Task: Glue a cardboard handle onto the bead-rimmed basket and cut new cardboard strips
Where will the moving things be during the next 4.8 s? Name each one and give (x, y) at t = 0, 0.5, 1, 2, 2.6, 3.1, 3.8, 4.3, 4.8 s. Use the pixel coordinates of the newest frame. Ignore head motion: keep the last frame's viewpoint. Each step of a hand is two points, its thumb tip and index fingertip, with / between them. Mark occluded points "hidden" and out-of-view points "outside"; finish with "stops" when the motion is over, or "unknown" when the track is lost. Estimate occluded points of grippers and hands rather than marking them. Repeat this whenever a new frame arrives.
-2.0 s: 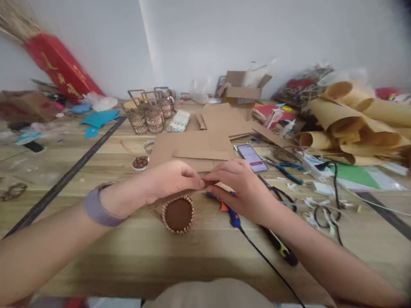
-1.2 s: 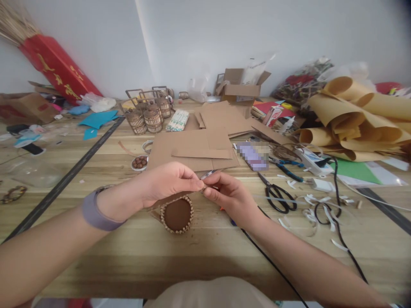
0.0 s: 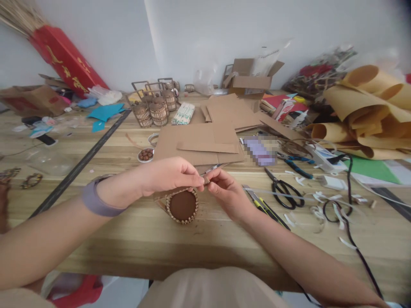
long bent cardboard handle: (190, 187) (188, 186) (190, 187) (194, 190) (197, 191) (194, 187) (190, 184) (192, 182) (202, 178)
left hand: (209, 185)/(201, 194) (214, 189)/(198, 188) (213, 189)/(201, 189) (217, 196)/(199, 193) (207, 196)/(197, 195) (210, 188)/(197, 194) (212, 186)/(197, 190) (154, 153)/(163, 159) unknown
right hand: (208, 185)/(207, 182) (207, 182)/(205, 177) (207, 185)/(208, 182) (209, 185)/(209, 185) (213, 186)/(209, 186) (203, 183)/(202, 185) (201, 179)/(201, 184) (229, 173)/(208, 176) (217, 195)/(196, 190)

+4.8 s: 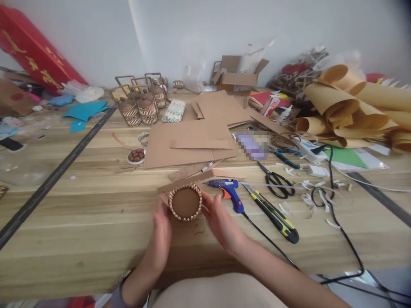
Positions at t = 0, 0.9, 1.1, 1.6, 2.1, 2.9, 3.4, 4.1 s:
round bead-rimmed cardboard basket tier: (186, 202) (186, 202) (186, 202) (192, 190) (199, 195) (142, 217) stops
straight narrow cardboard strip: hidden (204, 168) (196, 165) (201, 154) (253, 145) (241, 162) (221, 164) (215, 166)
right hand: (218, 193)/(195, 189) (226, 169)/(221, 171) (218, 168)/(215, 171) (226, 158)/(223, 156) (260, 150)/(249, 141) (247, 150)/(236, 159) (223, 160)/(216, 168) (215, 168)/(212, 171)

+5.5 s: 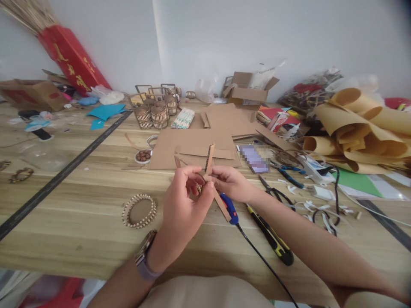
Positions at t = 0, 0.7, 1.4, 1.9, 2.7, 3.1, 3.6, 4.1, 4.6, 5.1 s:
long bent cardboard handle: (203, 173) (198, 174) (195, 175) stops
straight narrow cardboard strip: (209, 169) (209, 168) (207, 169) (213, 166) (231, 192) (236, 194) (238, 194) (239, 192) (242, 197) (235, 201)
black scissors: (277, 194) (277, 194) (277, 194) (277, 194) (274, 197) (274, 198) (274, 208) (273, 229) (265, 227) (268, 223)
left hand: (208, 182)/(201, 172) (202, 184)/(204, 175) (200, 188)/(200, 176) (207, 181)/(207, 176) (225, 199)/(223, 205) (230, 201)/(229, 206) (233, 200)/(232, 205) (236, 197)/(233, 203) (238, 203)/(236, 210) (243, 203)/(240, 209)
right hand: (204, 180)/(204, 186) (206, 180)/(206, 186) (202, 183)/(205, 190) (208, 178)/(209, 187) (276, 194)/(277, 192) (273, 197)/(272, 191) unknown

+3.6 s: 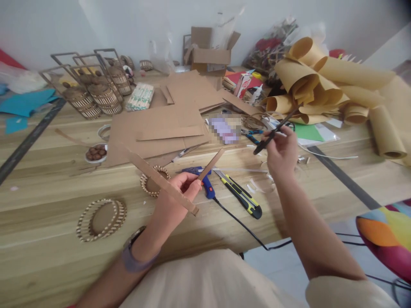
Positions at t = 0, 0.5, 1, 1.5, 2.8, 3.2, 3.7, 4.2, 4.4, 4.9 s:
long bent cardboard handle: (141, 163) (141, 163) (141, 163) (141, 163) (141, 163) (141, 163) (141, 163) (144, 159) (152, 162) (156, 159)
straight narrow cardboard strip: (205, 172) (205, 170) (209, 173) (203, 180) (174, 174) (164, 176) (163, 177) (170, 175) (170, 176) (167, 171)
black scissors: (242, 175) (238, 198) (229, 200) (232, 196) (238, 150) stops
left hand: (200, 180)/(201, 185) (202, 176)/(202, 181) (205, 182)/(205, 188) (210, 180)/(209, 186) (154, 193)/(161, 181) (167, 192)/(167, 190) (168, 189)/(169, 191) (168, 188)/(168, 193) (166, 190)/(169, 194) (166, 191)/(170, 189)

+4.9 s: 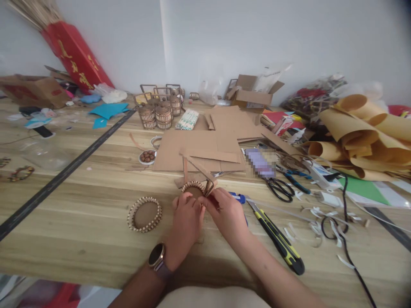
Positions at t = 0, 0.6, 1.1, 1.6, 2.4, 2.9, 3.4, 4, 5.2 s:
straight narrow cardboard strip: (207, 188) (208, 189) (209, 190) (208, 190) (205, 193) (206, 192) (206, 192) (207, 192) (205, 197)

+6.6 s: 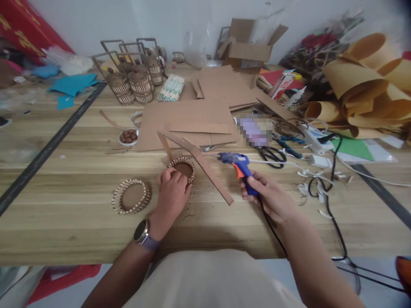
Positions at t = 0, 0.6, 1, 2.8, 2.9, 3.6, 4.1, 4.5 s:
blue hot glue gun: (240, 166) (249, 180) (232, 185) (211, 185) (211, 184) (211, 179) stops
right hand: (244, 177)/(242, 178) (234, 189)/(240, 198) (218, 196)/(218, 194) (206, 193)/(208, 192) (206, 192)/(207, 190) (206, 188)/(209, 187) stops

